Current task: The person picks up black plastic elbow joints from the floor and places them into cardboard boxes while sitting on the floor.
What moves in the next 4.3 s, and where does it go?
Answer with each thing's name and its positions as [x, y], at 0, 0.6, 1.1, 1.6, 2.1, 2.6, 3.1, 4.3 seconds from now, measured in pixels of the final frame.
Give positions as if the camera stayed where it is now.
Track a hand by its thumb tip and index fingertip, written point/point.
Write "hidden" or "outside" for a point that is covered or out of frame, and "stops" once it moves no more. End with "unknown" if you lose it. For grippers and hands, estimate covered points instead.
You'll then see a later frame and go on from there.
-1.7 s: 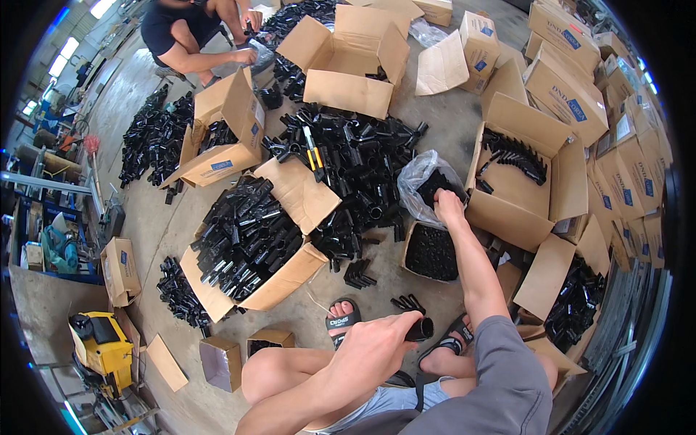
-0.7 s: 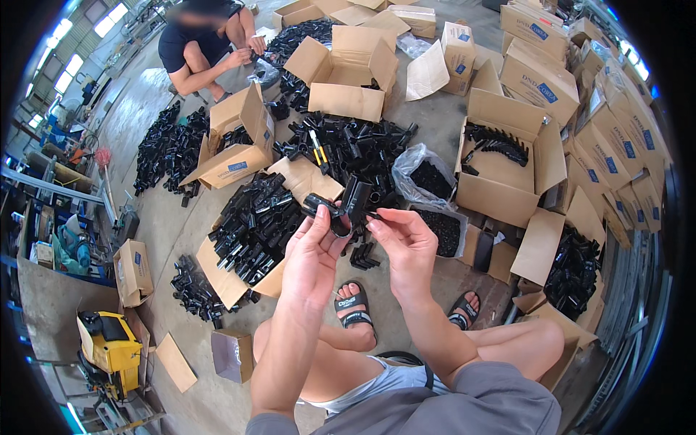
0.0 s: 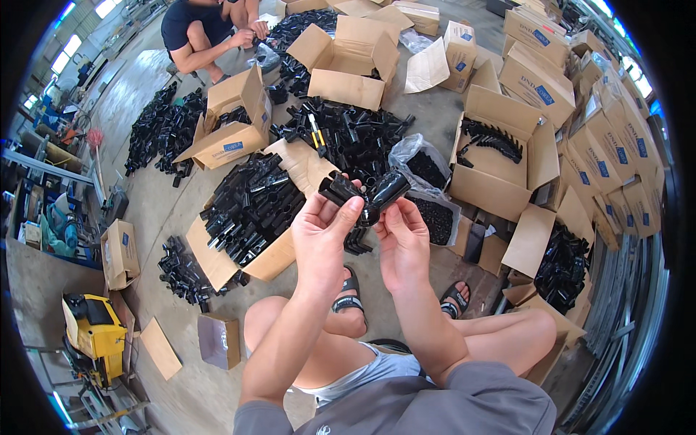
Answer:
black elbow joint assembly: [367, 199] [381, 200] [380, 226] [374, 222] [370, 213] [370, 215] [365, 210] [367, 197]
small black nut: hidden hidden hidden hidden hidden [419, 216] [400, 206] hidden
left hand: [357, 200]/[346, 181] [378, 220]/[366, 190] [370, 211]/[376, 207] [361, 207]/[363, 201] [359, 204]/[356, 196] [359, 204]/[355, 194] [358, 204]/[352, 192] [366, 206]/[357, 189]
right hand: [393, 208]/[393, 200] [392, 210]/[387, 203] [384, 217]/[386, 202] [424, 233]/[430, 229] [432, 233]/[430, 229] [426, 220]/[425, 214] [405, 213]/[410, 198] [376, 208]/[376, 201]

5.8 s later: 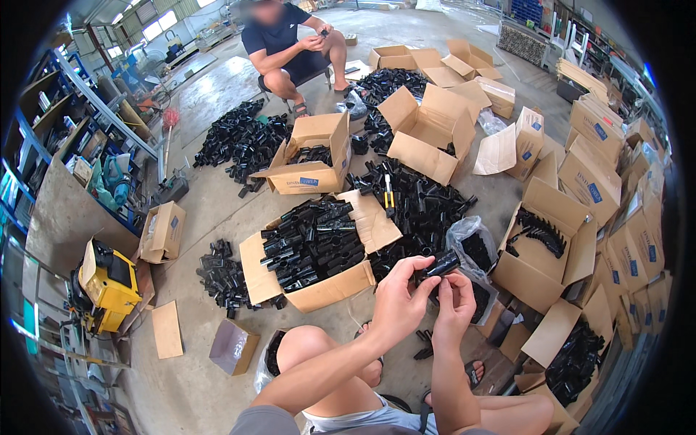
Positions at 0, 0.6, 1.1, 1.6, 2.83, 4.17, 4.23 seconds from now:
black elbow joint assembly: [437, 269] [444, 284] [503, 321] hidden hidden hidden hidden
black elbow joint half: hidden hidden hidden hidden [389, 299] [416, 290] [425, 284]
black elbow joint half: hidden hidden hidden hidden [429, 349] [425, 323] [431, 316]
left hand: [431, 279]/[429, 260] [446, 295]/[445, 266] [479, 335]/[482, 300] [456, 366]/[467, 344] [382, 305]/[375, 303] [416, 289]/[424, 287] [429, 291]/[434, 288]
right hand: [444, 283]/[447, 274] [460, 290]/[449, 272] [504, 329]/[498, 313] [557, 387]/[567, 384] [445, 345]/[445, 341] [440, 318]/[444, 308] [442, 317]/[446, 307]

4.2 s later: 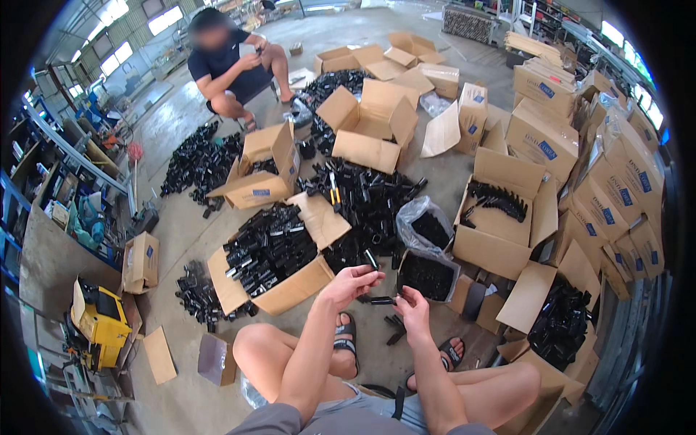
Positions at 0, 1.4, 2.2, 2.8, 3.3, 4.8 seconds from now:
black elbow joint half: [370, 268] [351, 294] [366, 264] [372, 262] [361, 258] [347, 236]
black elbow joint half: [386, 299] [361, 291] [372, 269] [375, 267] [365, 262] [351, 240]
left hand: [374, 274]/[381, 271] [348, 307]/[351, 297] [358, 267]/[357, 241] [365, 262]/[363, 238] [353, 253]/[353, 233] [338, 230]/[334, 214]
right hand: [398, 298]/[402, 288] [359, 298]/[363, 288] [379, 272]/[382, 262] [389, 268]/[388, 255] [417, 250]/[405, 238] [445, 238]/[445, 236]

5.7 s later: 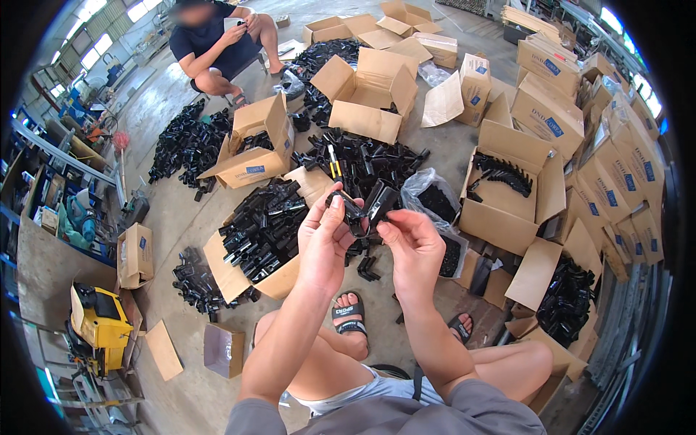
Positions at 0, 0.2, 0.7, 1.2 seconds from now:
black elbow joint half: [362, 211] [368, 215] [380, 225] [388, 227]
black elbow joint half: [368, 217] [375, 221] [388, 233] [396, 235]
left hand: [336, 198]/[340, 186] [343, 204]/[336, 183] [363, 227]/[349, 192] [376, 230]/[360, 195]
right hand: [383, 225]/[389, 214] [388, 229]/[397, 220] [404, 236]/[404, 224] [409, 240]/[412, 232]

